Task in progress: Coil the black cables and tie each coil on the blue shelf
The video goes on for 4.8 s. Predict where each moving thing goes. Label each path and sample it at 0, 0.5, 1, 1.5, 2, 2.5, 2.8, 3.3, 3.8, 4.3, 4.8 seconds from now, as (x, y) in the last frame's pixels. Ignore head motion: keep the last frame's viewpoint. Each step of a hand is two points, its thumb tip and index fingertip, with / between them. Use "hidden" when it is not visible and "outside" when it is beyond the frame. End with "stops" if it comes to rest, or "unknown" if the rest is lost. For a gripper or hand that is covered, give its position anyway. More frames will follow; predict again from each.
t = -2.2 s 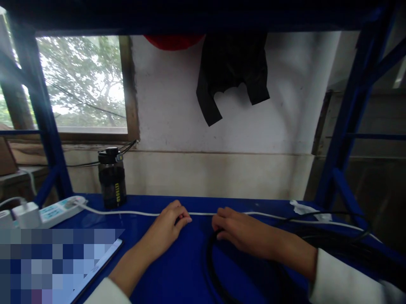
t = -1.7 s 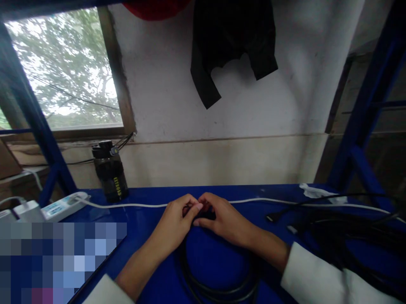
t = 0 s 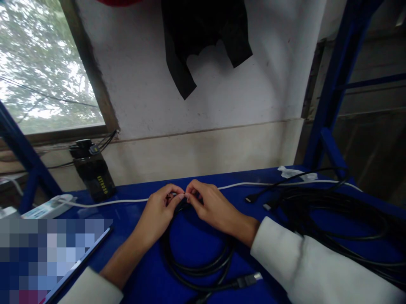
small coiled black cable: (198, 242) (198, 243) (197, 244) (198, 243) (198, 243) (198, 242) (197, 242) (199, 242) (201, 233) stops
left hand: (183, 194)/(185, 197) (187, 210)/(186, 207) (185, 206)/(186, 208) (183, 204)/(187, 205) (186, 202)/(193, 200) (185, 201)/(192, 202) (185, 201)/(190, 199) (187, 202)/(192, 199) (183, 201)/(187, 200) (183, 201)/(186, 199) (177, 188)/(183, 176)
right hand: (189, 196)/(187, 198) (192, 202)/(189, 203) (189, 202)/(189, 203) (188, 203)/(189, 203) (186, 202)/(189, 202) (188, 201)/(188, 199) (186, 199)/(184, 198) (194, 199)/(189, 201) (194, 196)/(193, 198) (196, 198)/(194, 198) (187, 200)/(190, 189)

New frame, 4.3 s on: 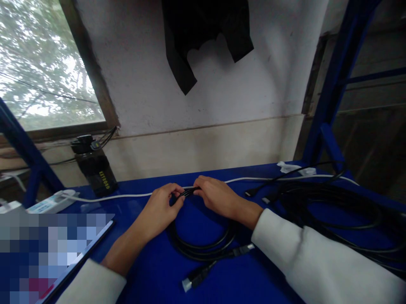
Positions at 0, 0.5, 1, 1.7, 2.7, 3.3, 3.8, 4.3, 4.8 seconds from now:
small coiled black cable: (202, 225) (202, 223) (202, 230) (202, 230) (202, 225) (206, 228) (209, 227) (212, 224) (217, 225)
black twist tie: hidden (167, 174) (177, 179) (194, 188) hidden (223, 234) (219, 229) (224, 227) (232, 235)
left hand: (184, 195)/(187, 193) (179, 182)/(185, 171) (179, 173)/(187, 166) (193, 184)/(197, 175) (213, 262)/(229, 263) (226, 264)/(232, 246) (240, 236)/(232, 255) (242, 232)/(234, 240) (248, 227)/(239, 236)
right hand: (197, 192)/(195, 192) (188, 194)/(191, 183) (178, 189)/(177, 190) (191, 193)/(197, 198) (231, 291)/(228, 302) (228, 266)/(229, 273) (228, 262)/(224, 277) (226, 258)/(220, 276) (232, 245)/(231, 276)

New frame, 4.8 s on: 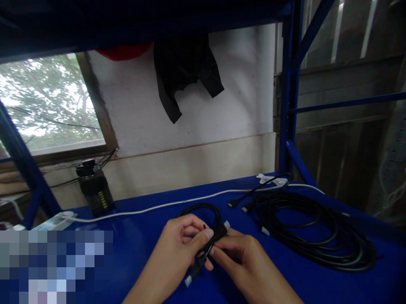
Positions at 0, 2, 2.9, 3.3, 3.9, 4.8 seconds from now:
small coiled black cable: (198, 231) (191, 241) stops
black twist tie: (207, 236) (204, 259) (198, 260) (199, 259) (200, 260) (202, 260)
left hand: (217, 228)/(213, 237) (196, 260)/(203, 266) (199, 264)/(197, 260) (199, 262)/(205, 272) stops

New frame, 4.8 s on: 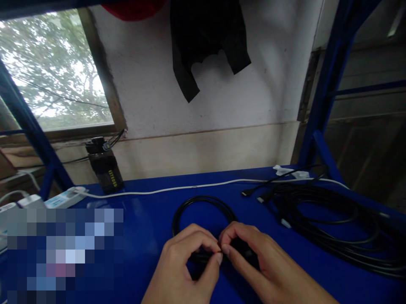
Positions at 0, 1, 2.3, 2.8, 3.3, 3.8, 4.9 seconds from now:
left hand: (217, 251)/(225, 261) (215, 244)/(220, 253) (220, 252)/(229, 265) (217, 248)/(225, 257) (216, 246)/(222, 258) (216, 256)/(222, 256) (216, 242)/(223, 262)
right hand: (225, 245)/(222, 253) (226, 246)/(222, 253) (221, 247)/(221, 254) (224, 247)/(222, 256) (221, 255)/(219, 265) (225, 254)/(218, 265) (223, 247)/(221, 254)

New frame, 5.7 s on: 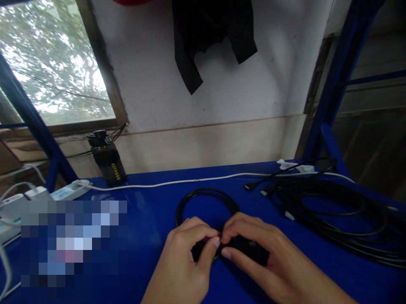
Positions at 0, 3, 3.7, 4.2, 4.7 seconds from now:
small coiled black cable: (209, 221) (200, 209) (205, 218) stops
left hand: (218, 237)/(232, 245) (222, 227)/(222, 233) (190, 181)/(190, 179) (190, 183)/(190, 184) (188, 181)/(190, 185)
right hand: (225, 247)/(223, 249) (189, 178)/(190, 181) (192, 180)/(188, 182) (195, 181)/(195, 181) (203, 180)/(205, 179)

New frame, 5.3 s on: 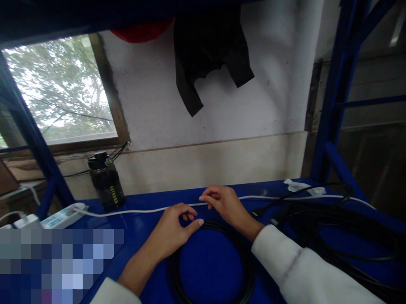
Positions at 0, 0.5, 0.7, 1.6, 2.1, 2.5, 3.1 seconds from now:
black twist tie: (201, 202) (198, 211) (197, 217) (196, 216) (197, 213) stops
left hand: (201, 220)/(200, 217) (198, 227)/(201, 222) (196, 224)/(200, 219) (196, 219)/(199, 216) (196, 217)/(198, 216) stops
right hand: (200, 197)/(202, 202) (201, 212)/(196, 215) (199, 217)/(195, 220) (199, 218)/(194, 220) (197, 219)/(196, 214) stops

